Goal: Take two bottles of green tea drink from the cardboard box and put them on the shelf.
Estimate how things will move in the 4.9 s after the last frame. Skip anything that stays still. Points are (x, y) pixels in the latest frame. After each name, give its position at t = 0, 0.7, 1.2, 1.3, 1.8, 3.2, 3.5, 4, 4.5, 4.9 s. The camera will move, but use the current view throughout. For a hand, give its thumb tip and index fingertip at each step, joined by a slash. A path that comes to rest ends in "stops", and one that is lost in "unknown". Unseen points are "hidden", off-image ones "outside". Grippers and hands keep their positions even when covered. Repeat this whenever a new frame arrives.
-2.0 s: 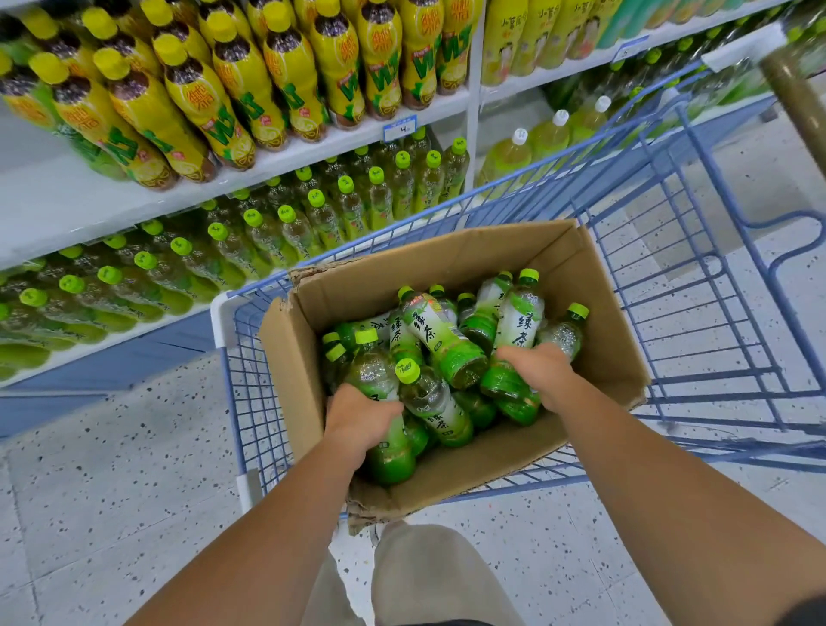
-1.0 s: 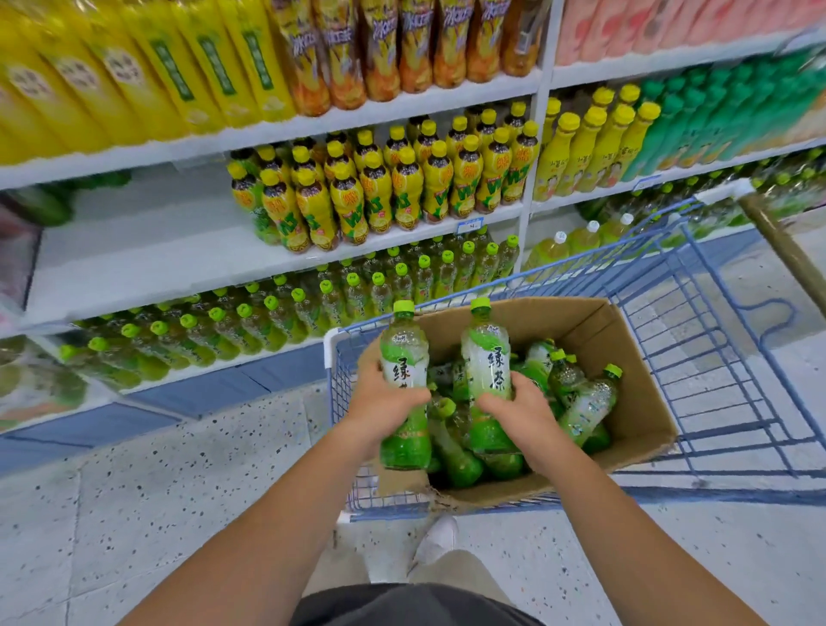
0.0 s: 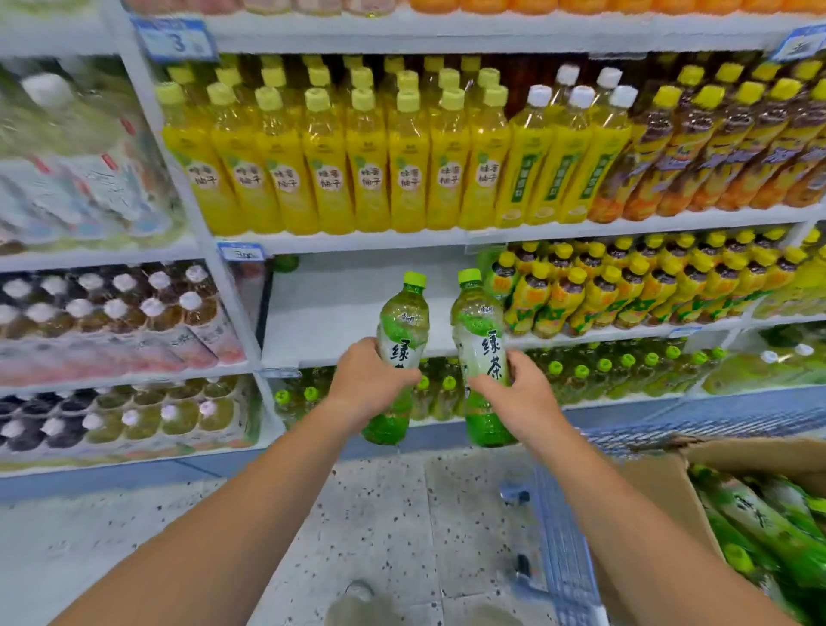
green tea bottle: (399, 359) (328, 311) (319, 304) (317, 303) (316, 292) (305, 233) (305, 233) (304, 238) (311, 260) (311, 260)
green tea bottle: (481, 359) (383, 314) (360, 304) (354, 303) (347, 296) (332, 231) (332, 231) (332, 233) (337, 258) (337, 258)
left hand: (415, 372)/(397, 359) (345, 325)/(331, 318) (334, 308)/(322, 298) (333, 305)/(322, 299) (329, 317)/(322, 308) (317, 255)/(308, 258) (317, 256)/(307, 258) (314, 264)/(305, 260) (331, 287)/(327, 283) (344, 323)/(340, 319)
right hand: (465, 374)/(475, 355) (378, 333)/(389, 309) (352, 313)/(364, 294) (346, 312)/(358, 292) (347, 315)/(348, 301) (336, 252)/(342, 241) (336, 251)/(341, 240) (337, 254)/(346, 246) (355, 283)/(357, 276) (379, 324)/(379, 322)

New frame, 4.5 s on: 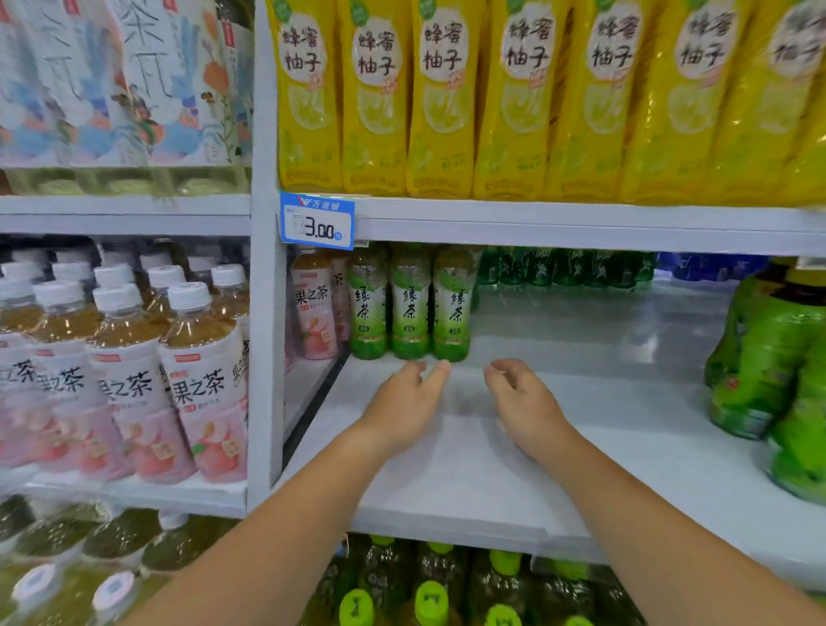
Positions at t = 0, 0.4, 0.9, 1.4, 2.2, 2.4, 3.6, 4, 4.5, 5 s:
left hand: (446, 359)/(432, 366) (477, 411)/(458, 419) (691, 528)/(620, 570) unknown
right hand: (488, 366)/(487, 362) (551, 440)/(541, 444) outside unknown

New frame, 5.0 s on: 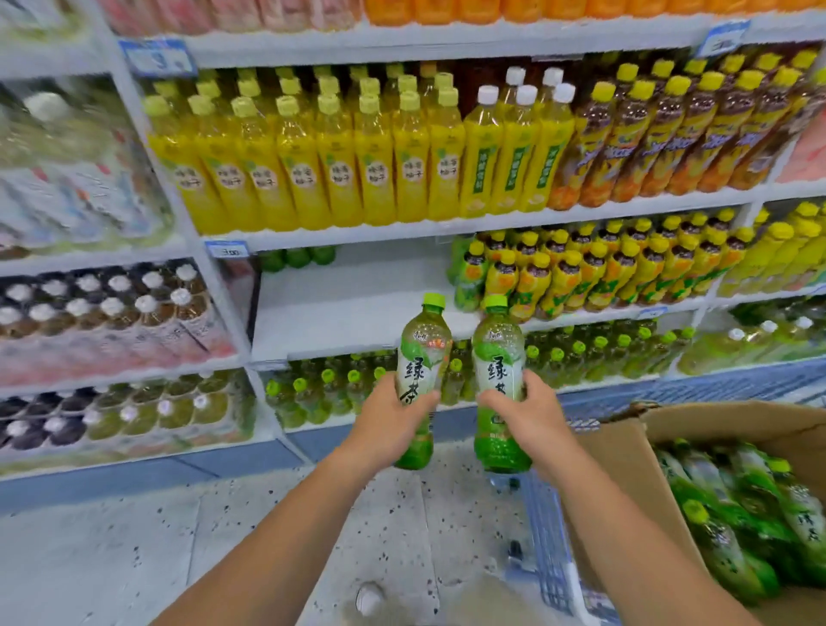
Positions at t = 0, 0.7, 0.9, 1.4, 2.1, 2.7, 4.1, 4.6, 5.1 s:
green tea bottle with orange label print: (421, 381) (324, 315) (333, 303) (342, 290) (343, 271) (346, 239) (345, 230) (344, 238) (351, 251)
green tea bottle: (498, 383) (383, 301) (382, 293) (384, 288) (375, 273) (374, 237) (371, 228) (367, 238) (373, 248)
left hand: (436, 388)/(420, 382) (343, 321)/(320, 320) (350, 312)/(330, 309) (356, 299)/(337, 293) (357, 296)/(345, 283) (357, 262)/(344, 254) (355, 251)/(345, 254) (346, 261)/(342, 254) (354, 302)/(349, 292)
right hand: (480, 393)/(491, 380) (371, 315)/(379, 300) (372, 305)/(379, 292) (375, 297)/(383, 285) (372, 302)/(371, 285) (372, 265)/(380, 250) (369, 251)/(374, 238) (373, 254)/(377, 253) (382, 289)/(383, 282)

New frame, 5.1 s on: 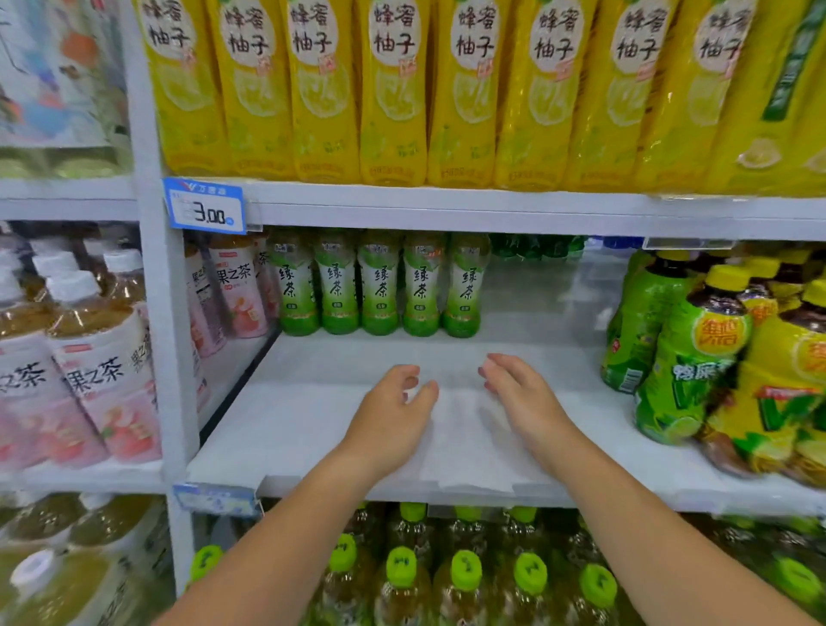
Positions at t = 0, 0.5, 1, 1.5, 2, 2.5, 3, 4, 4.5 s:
left hand: (430, 381)/(420, 365) (479, 453)/(445, 455) unknown
right hand: (486, 367)/(484, 359) (582, 454)/(568, 453) unknown

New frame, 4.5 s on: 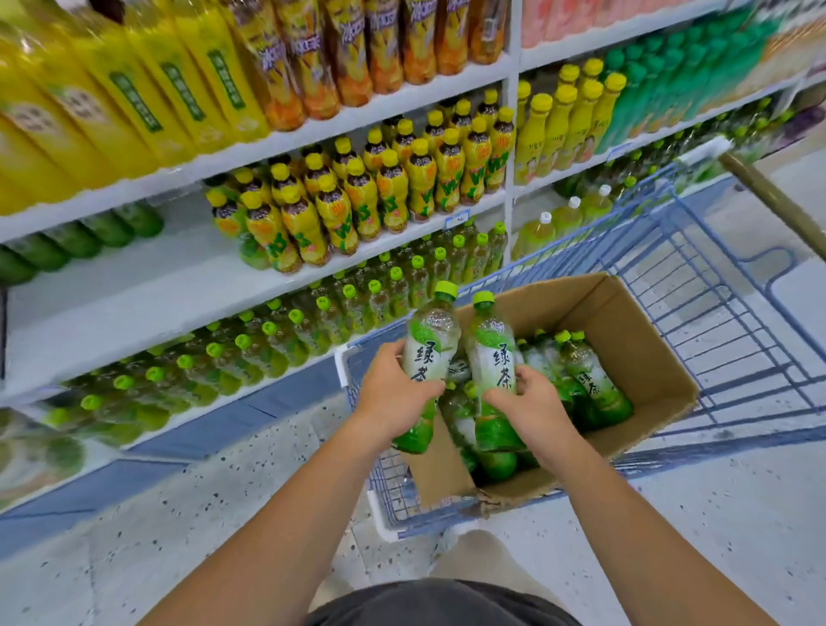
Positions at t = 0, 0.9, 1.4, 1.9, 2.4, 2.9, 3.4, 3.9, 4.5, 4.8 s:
green tea bottle: (427, 367) (70, 371) (100, 287) (134, 276) (140, 281) (140, 249) (153, 212) (152, 200) stops
green tea bottle: (493, 372) (152, 343) (169, 276) (187, 260) (184, 268) (181, 236) (189, 198) (188, 189) stops
left hand: (448, 383)/(421, 352) (113, 375)/(91, 354) (139, 296)/(111, 283) (169, 278)/(138, 265) (175, 297)/(157, 284) (173, 264)/(150, 256) (180, 231)/(163, 223) (176, 214)/(159, 209) stops
right hand: (482, 394)/(490, 376) (160, 368)/(165, 338) (183, 301)/(180, 274) (195, 280)/(192, 251) (191, 289)/(194, 268) (187, 256)/(194, 239) (197, 220)/(203, 205) (199, 208)/(204, 198) (196, 208)/(194, 191) (195, 208)/(196, 191)

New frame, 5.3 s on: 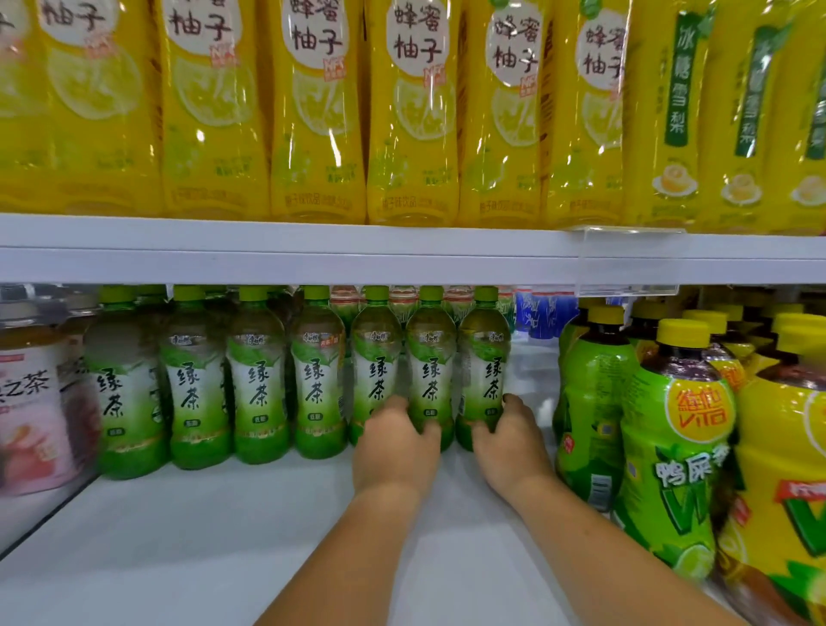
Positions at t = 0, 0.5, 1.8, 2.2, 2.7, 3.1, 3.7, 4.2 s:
left hand: (430, 417)/(416, 411) (434, 467)/(403, 442) unknown
right hand: (476, 424)/(486, 414) (502, 469)/(505, 460) unknown

